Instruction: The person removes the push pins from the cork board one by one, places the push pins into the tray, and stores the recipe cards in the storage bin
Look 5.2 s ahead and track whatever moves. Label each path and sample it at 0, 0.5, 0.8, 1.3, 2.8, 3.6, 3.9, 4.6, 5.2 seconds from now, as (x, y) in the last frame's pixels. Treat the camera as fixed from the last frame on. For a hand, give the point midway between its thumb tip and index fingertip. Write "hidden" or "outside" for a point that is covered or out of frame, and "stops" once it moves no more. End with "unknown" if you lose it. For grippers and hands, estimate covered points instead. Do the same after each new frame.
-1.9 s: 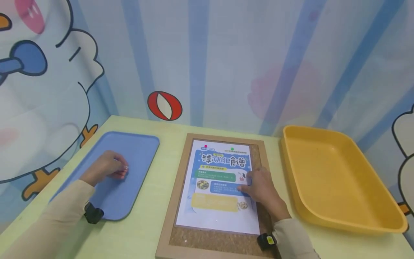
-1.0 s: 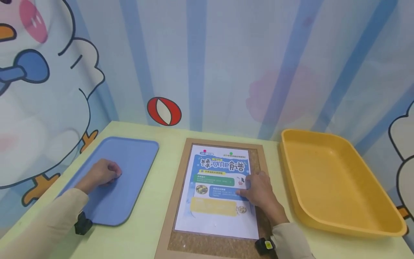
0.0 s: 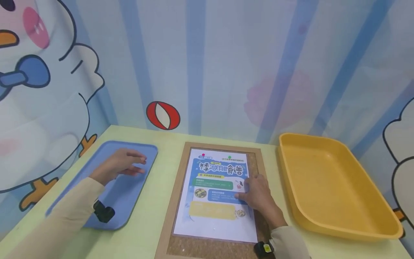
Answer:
left hand: (151, 157) (197, 150) (216, 149) (228, 150) (231, 150) (230, 152) (231, 151) (225, 151) (218, 157)
right hand: (237, 185) (238, 182) (240, 179) (241, 179) (241, 179) (240, 181) (241, 180) (241, 179) (239, 175)

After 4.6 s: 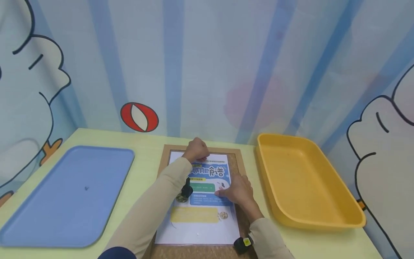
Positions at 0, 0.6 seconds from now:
left hand: (206, 153) (199, 159)

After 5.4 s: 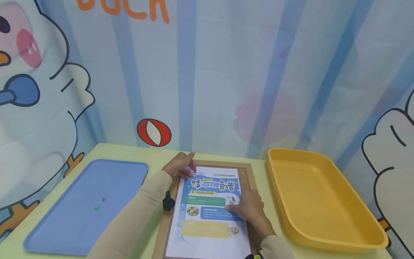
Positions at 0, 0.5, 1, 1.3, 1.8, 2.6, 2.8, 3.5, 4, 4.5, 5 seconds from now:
pink push pin: (195, 170) (194, 172) hidden hidden hidden hidden (200, 171) (197, 169) (194, 170) (187, 172) (170, 173)
left hand: (195, 158) (195, 165) (196, 164) (200, 163) (200, 165) (198, 166) (203, 165) (199, 162) (194, 159) (188, 162) (171, 165)
right hand: (231, 192) (232, 186) (232, 183) (232, 188) (232, 186) (232, 184) (232, 185) (232, 189) (232, 191) (232, 189) (235, 190)

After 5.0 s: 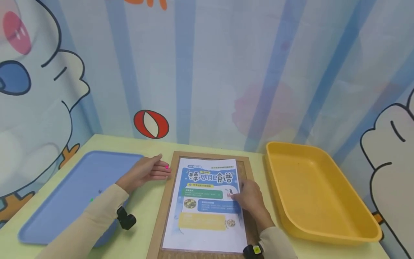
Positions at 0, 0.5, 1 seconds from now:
pink push pin: (167, 166) (139, 170) (112, 175)
left hand: (169, 159) (144, 162) (122, 169)

